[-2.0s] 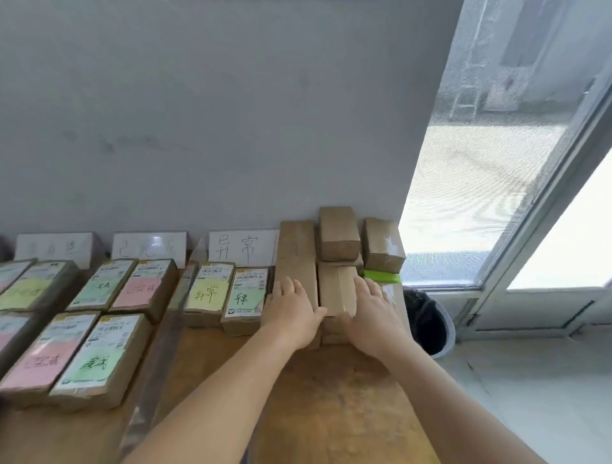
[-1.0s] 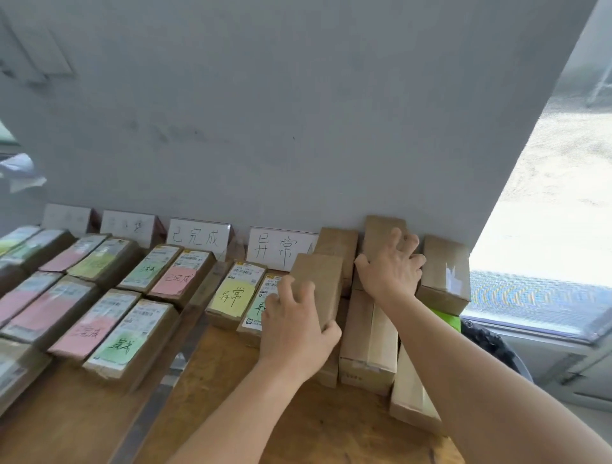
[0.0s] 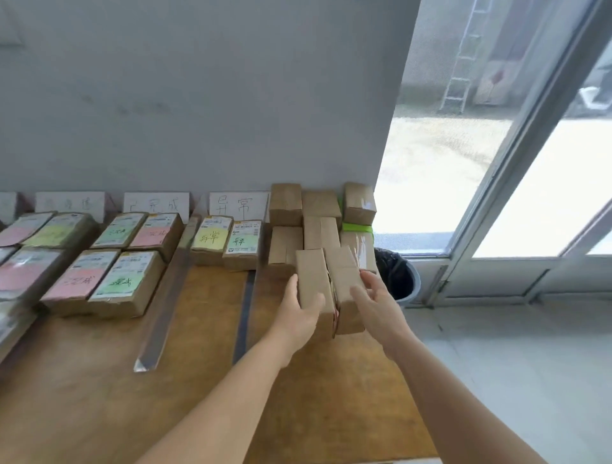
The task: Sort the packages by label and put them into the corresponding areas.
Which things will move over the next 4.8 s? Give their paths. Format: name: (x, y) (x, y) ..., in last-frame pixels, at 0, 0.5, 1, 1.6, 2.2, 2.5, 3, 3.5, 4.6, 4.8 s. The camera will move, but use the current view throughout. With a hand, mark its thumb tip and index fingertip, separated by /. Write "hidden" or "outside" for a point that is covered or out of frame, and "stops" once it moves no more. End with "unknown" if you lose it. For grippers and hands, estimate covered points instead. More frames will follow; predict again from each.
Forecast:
cardboard box with pink 处理中 note: (315, 290) (321, 347) (325, 341) (321, 304) (215, 273) (139, 260) (95, 268) (108, 271) outside outside
cardboard box with yellow 异常 note: (346, 287) (368, 346) (369, 340) (368, 298) (284, 264) (227, 257) (197, 286) stops
left hand: (323, 292)/(298, 268) (334, 365)/(298, 334) (311, 354)/(291, 336) (306, 326)/(289, 305) (192, 300)/(173, 278) (114, 284)/(107, 262) (73, 289)/(70, 269) (91, 286)/(87, 271) outside outside
right hand: (353, 286)/(356, 270) (375, 357)/(390, 341) (371, 351)/(375, 353) (394, 323)/(390, 300) (304, 288)/(305, 270) (239, 276)/(249, 259) (204, 297)/(222, 281) (210, 301)/(227, 295) outside outside

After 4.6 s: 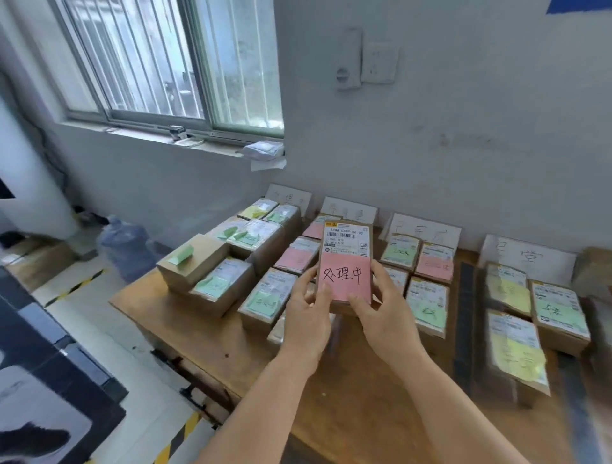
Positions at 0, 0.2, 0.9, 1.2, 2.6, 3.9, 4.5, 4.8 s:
cardboard box with pink 处理中 note: (345, 265) (268, 253) (197, 253) (208, 256) (197, 264) hidden hidden hidden
left hand: (328, 279)/(322, 263) (262, 268)/(259, 256) (183, 261)/(190, 259) (194, 260)/(200, 258) (305, 325)/(310, 276) outside outside outside
right hand: (350, 290)/(370, 252) (278, 277)/(301, 243) (201, 278)/(213, 252) (212, 283)/(215, 279) (318, 337)/(345, 292) outside outside outside

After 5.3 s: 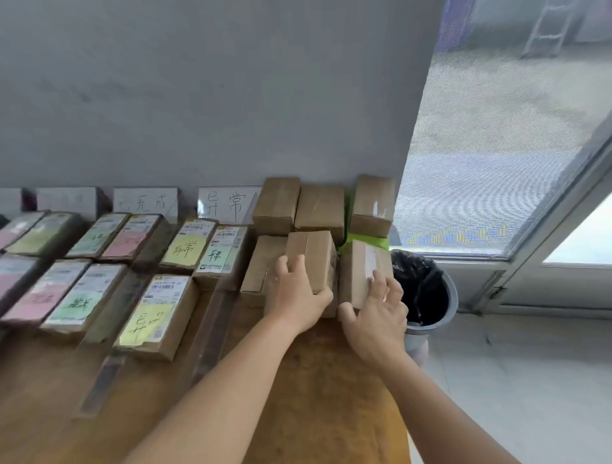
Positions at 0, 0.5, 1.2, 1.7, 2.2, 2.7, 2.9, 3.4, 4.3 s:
cardboard box with yellow 已完成 note: (312, 265) (284, 339) (246, 403) (252, 392) (274, 388) (277, 390) (280, 388) (270, 309) outside
cardboard box with green 已完成 note: (365, 275) (356, 328) (332, 384) (339, 391) (348, 375) (350, 376) (353, 373) (349, 295) (132, 268)
left hand: (327, 286)/(300, 252) (300, 388)/(271, 326) outside/(309, 403) (280, 435)/(240, 378) (287, 445)/(298, 385) (258, 399)/(235, 370) (260, 393)/(261, 384) (252, 327)/(252, 308) outside
right hand: (344, 301)/(377, 269) (350, 378)/(374, 330) (351, 447)/(361, 387) (344, 438)/(356, 395) (346, 444)/(334, 384) (331, 422)/(376, 384) (346, 421)/(368, 399) (352, 336)/(353, 321) (70, 319)/(105, 273)

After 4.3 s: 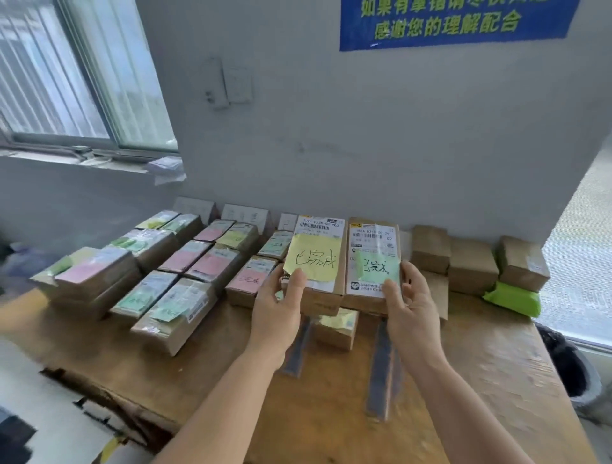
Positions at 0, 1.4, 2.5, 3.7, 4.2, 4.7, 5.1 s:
cardboard box with yellow 已完成 note: (315, 261) (224, 320) (223, 315) stops
cardboard box with green 已完成 note: (372, 264) (268, 335) (256, 334) stops
cardboard box with pink 待处理 note: (436, 295) (436, 295) (436, 295) (436, 295) (429, 292) (467, 295) (479, 337)
cardboard box with pink 异常 note: (522, 262) (522, 262) (522, 262) (522, 262) (524, 255) (538, 266) (527, 327)
left hand: (300, 266)/(296, 260) (204, 339)/(219, 311) (341, 323)/(335, 276) (465, 300)/(448, 275) (452, 299)/(443, 271) (482, 297)/(461, 270) (484, 323)/(459, 301)
right hand: (388, 279)/(400, 257) (246, 359)/(245, 333) (346, 332)/(368, 286) (520, 281)/(541, 264) (503, 263)/(532, 258) (549, 279)/(560, 269) (563, 333)/(545, 326)

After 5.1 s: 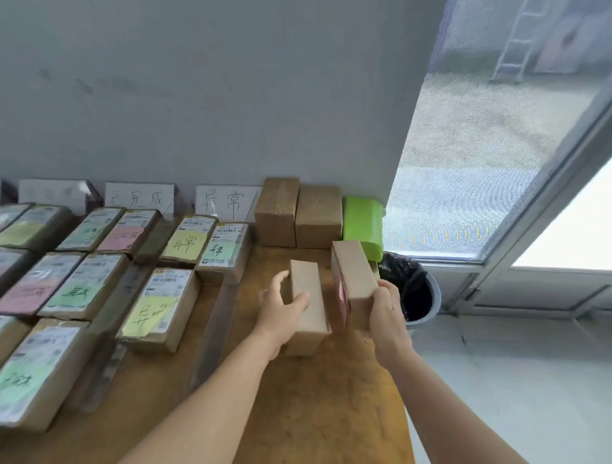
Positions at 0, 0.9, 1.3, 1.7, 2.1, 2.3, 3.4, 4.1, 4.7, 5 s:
cardboard box with pink 待处理 note: (306, 306) (290, 306) (292, 305) (294, 304) (272, 262) (239, 249) (65, 284) (76, 289) (91, 282) (91, 275)
cardboard box with pink 异常 note: (354, 283) (337, 285) (339, 296) (342, 303) (330, 257) (306, 243) (184, 305) (206, 326) (206, 305) (205, 300)
left hand: (307, 292)/(289, 269) (282, 318)/(262, 294) (280, 316)/(264, 292) (278, 315)/(266, 292) (253, 280)/(238, 258) (214, 270)/(201, 251) outside outside/(0, 285) (13, 307)/(19, 282) (9, 297)/(16, 275)
right hand: (376, 289)/(368, 280) (307, 309)/(347, 288) (351, 306)/(358, 302) (361, 319)/(354, 316) (340, 285)/(353, 259) (313, 276)/(320, 249) (138, 353)/(152, 309) (146, 403)/(169, 349) (132, 360)/(169, 306) (68, 333)/(112, 265)

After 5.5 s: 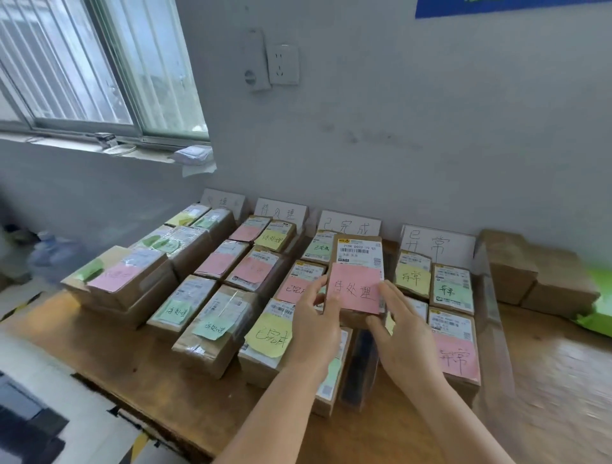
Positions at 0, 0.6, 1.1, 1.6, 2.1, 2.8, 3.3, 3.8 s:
cardboard box with pink 待处理 note: (357, 278) (244, 259) (221, 249) (229, 253) (227, 253) (227, 253) (227, 253) hidden
left hand: (338, 286)/(333, 271) (196, 261)/(203, 249) (182, 248)/(189, 251) (198, 253)/(207, 250) (225, 263)/(234, 230) (431, 380)/(425, 312) (595, 409)/(572, 331) (584, 325)/(554, 278)
right hand: (368, 313)/(381, 274) (217, 286)/(234, 254) (197, 267)/(212, 243) (207, 272)/(219, 250) (234, 271)/(254, 234) (440, 393)/(483, 335) (599, 424)/outside (610, 345)/outside

